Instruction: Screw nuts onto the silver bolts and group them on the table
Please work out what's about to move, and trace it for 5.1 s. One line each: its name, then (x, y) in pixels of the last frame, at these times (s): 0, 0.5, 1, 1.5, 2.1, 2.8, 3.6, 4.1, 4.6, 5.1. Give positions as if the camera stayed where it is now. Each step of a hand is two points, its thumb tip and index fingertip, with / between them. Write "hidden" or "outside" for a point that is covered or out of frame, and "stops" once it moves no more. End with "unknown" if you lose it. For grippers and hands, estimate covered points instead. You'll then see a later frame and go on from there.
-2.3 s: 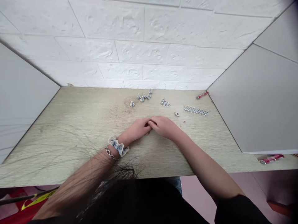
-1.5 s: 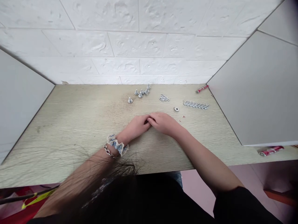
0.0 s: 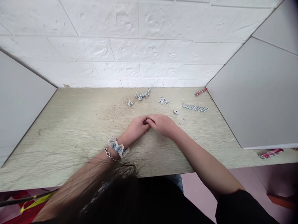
small silver hex nut: hidden hidden hidden hidden (161, 108) (156, 112) (148, 117) stops
right hand: (149, 120)/(148, 122) (152, 118)/(151, 120) (154, 114)/(156, 119) (164, 108)/(162, 108) (161, 110)/(160, 107) (162, 109)/(161, 111) (149, 118)/(147, 118) (149, 118)/(145, 118) (149, 118)/(145, 118) (148, 118)/(148, 120)

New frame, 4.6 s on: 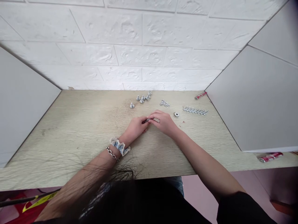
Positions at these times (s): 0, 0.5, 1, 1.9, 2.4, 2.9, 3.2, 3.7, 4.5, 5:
right hand: (150, 120)/(146, 120) (149, 120)/(150, 122) (152, 119)/(145, 119) (153, 118)/(155, 120) (151, 118)/(155, 124) (151, 119)/(155, 125) (151, 120)/(154, 123) (151, 117)/(158, 126) (152, 118)/(153, 122) (151, 118)/(157, 125)

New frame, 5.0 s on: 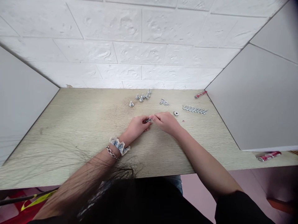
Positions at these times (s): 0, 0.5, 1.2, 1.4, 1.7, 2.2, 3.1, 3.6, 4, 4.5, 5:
left hand: (152, 123)/(152, 124) (150, 124)/(153, 122) (149, 123)/(152, 122) (149, 123)/(152, 118) (149, 123)/(152, 120) (149, 124)/(152, 120) (149, 125)/(152, 124) (148, 125)/(152, 123) (150, 124)/(154, 123) (149, 124)/(154, 122) (149, 125)/(152, 125)
right hand: (151, 117)/(157, 124) (152, 121)/(146, 119) (151, 122)/(149, 121) (151, 121)/(148, 122) (151, 121)/(147, 121) (151, 121)/(147, 121) (152, 123)/(149, 123) (152, 122)/(149, 123) (149, 121)/(153, 124) (150, 121)/(152, 124) (153, 123)/(150, 122)

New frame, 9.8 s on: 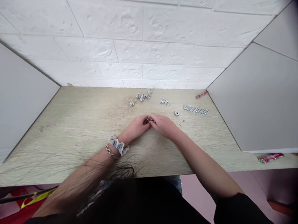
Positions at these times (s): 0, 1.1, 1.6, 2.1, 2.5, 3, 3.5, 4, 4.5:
left hand: (149, 124)/(153, 123) (150, 124)/(153, 123) (151, 125)/(153, 125) (151, 125)/(152, 125) (152, 119)/(154, 121) stops
right hand: (151, 122)/(148, 121) (152, 121)/(151, 122) (153, 123)/(152, 124) (154, 122)/(150, 123) (153, 120)/(150, 120) (151, 118)/(149, 116) (151, 118)/(151, 118) (151, 118)/(151, 121) (152, 116)/(155, 121)

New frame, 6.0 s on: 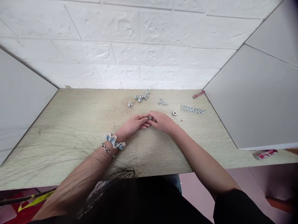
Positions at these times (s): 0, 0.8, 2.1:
silver bolt with wide round head: (150, 118) hidden (150, 105)
small silver hex nut: (150, 118) hidden (150, 105)
left hand: (150, 119)/(153, 119) (148, 118)/(152, 121) (144, 115)/(145, 113)
right hand: (149, 121)/(148, 119) (148, 119)/(148, 120) (152, 114)/(152, 110)

